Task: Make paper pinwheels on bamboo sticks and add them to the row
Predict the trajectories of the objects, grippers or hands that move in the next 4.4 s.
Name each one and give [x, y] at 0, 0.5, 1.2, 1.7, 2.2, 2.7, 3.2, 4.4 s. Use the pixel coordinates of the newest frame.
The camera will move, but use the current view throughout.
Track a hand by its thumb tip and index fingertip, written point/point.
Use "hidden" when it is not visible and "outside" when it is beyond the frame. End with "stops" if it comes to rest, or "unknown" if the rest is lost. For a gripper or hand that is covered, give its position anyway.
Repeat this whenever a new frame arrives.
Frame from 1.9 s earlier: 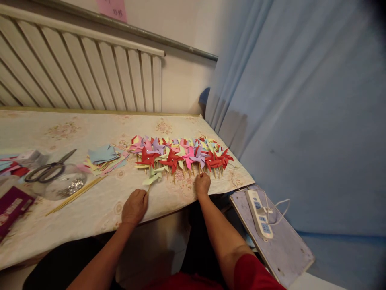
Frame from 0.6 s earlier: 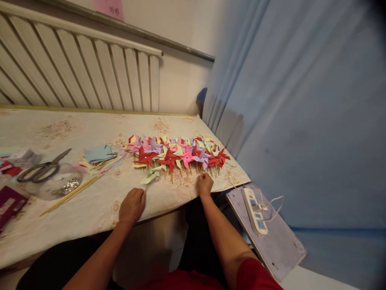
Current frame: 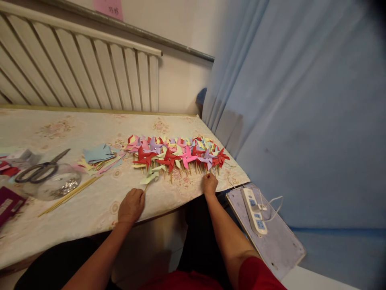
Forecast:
pale green paper pinwheel: [150, 176] [150, 176] [150, 177] [150, 177] [150, 178] [149, 178] [124, 175] [161, 173]
bright pink paper pinwheel: [187, 156] [187, 156] [187, 157] [188, 157] [188, 157] [189, 155] [173, 161] [128, 189]
left hand: [144, 194]/[143, 198] [144, 193]/[143, 198] [144, 193]/[143, 198] [144, 194]/[143, 198] [144, 194]/[143, 198] [144, 194]/[143, 198] [131, 196]/[132, 200] [144, 206]/[145, 210]
right hand: [207, 177]/[204, 178] [207, 177]/[205, 178] [191, 175]/[189, 176] [188, 174]/[187, 176] [188, 173]/[188, 175] [189, 171]/[187, 173] [178, 180]/[177, 183] [166, 194]/[165, 197]

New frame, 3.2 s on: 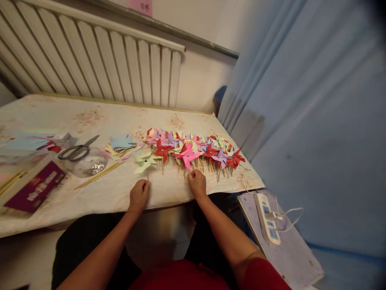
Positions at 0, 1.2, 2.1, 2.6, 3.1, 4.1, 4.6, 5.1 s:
pale green paper pinwheel: [145, 163] [178, 164] [202, 155] stops
bright pink paper pinwheel: [188, 155] [146, 176] stops
left hand: [148, 183]/[149, 186] [160, 194]/[160, 197] [126, 185]/[125, 188] stops
right hand: [192, 174]/[190, 177] [180, 186]/[179, 188] [202, 170]/[199, 171] [203, 169]/[200, 170] [204, 170]/[201, 171] [179, 180]/[177, 182] [163, 187]/[163, 186] [169, 189]/[167, 190]

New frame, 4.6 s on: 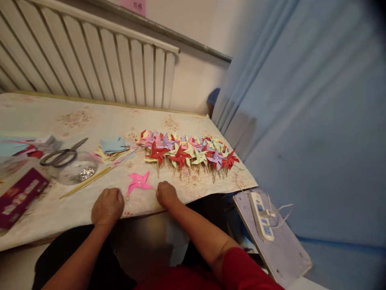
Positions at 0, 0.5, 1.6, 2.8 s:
bright pink paper pinwheel: [139, 182] [142, 182] [196, 158] [198, 159]
right hand: [159, 191]/[159, 190] [165, 193]/[164, 194] [197, 177]/[196, 178] [201, 177]/[199, 177]

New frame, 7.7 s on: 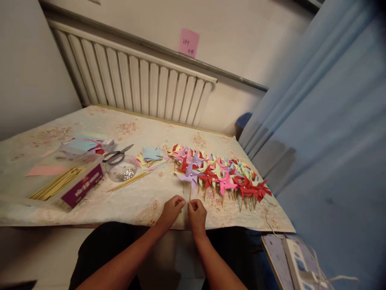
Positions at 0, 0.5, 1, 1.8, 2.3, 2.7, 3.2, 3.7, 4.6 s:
purple paper pinwheel: [190, 176] [180, 171] [165, 157] [174, 154] [175, 154] [175, 155] [177, 155] [179, 155] [180, 156]
left hand: [185, 202]/[185, 204] [180, 194]/[180, 196] [167, 177]/[166, 180] [170, 172]/[170, 174] [169, 173]/[170, 175] [170, 173]/[170, 175] stops
right hand: [190, 203]/[190, 206] [181, 196]/[180, 199] [189, 202]/[185, 201] stops

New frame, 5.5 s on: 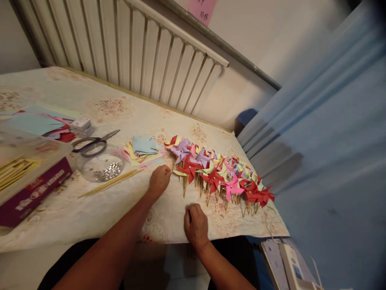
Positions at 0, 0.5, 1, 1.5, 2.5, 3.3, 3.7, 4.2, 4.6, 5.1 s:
left hand: [169, 172]/[170, 173] [170, 172]/[170, 174] [169, 172]/[170, 173] [169, 173]/[170, 173] [169, 173]/[169, 173] [158, 179]/[160, 180] [150, 178]/[152, 180] stops
right hand: [190, 212]/[185, 211] [190, 212]/[185, 211] [190, 212]/[185, 211] [190, 212]/[185, 210] [190, 212]/[185, 211] [189, 213]/[184, 213] [161, 167]/[157, 169] [141, 155]/[141, 152] [145, 152]/[145, 154] [150, 149]/[150, 151]

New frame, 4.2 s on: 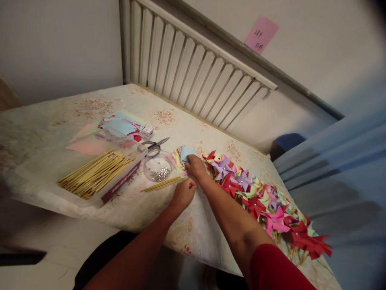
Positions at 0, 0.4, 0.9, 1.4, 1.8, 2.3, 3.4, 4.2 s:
light blue slit paper square: [188, 153] [188, 154] [190, 153] [192, 151] [203, 143] [221, 161] [203, 216] [197, 220]
pink slit paper square: hidden hidden hidden [193, 154] [200, 146] [207, 161] [215, 215] [211, 214]
left hand: [193, 187]/[195, 188] [193, 186]/[196, 188] [193, 186]/[195, 187] [193, 185]/[195, 187] [194, 184]/[195, 186] [194, 178]/[195, 182] [191, 213]/[188, 216] [188, 221]/[183, 221]
right hand: [186, 162]/[186, 159] [189, 160]/[188, 161] [194, 158]/[194, 160] [198, 153]/[199, 155] [208, 147]/[210, 150] [218, 165]/[222, 169] [228, 227]/[222, 220] [224, 231]/[215, 220]

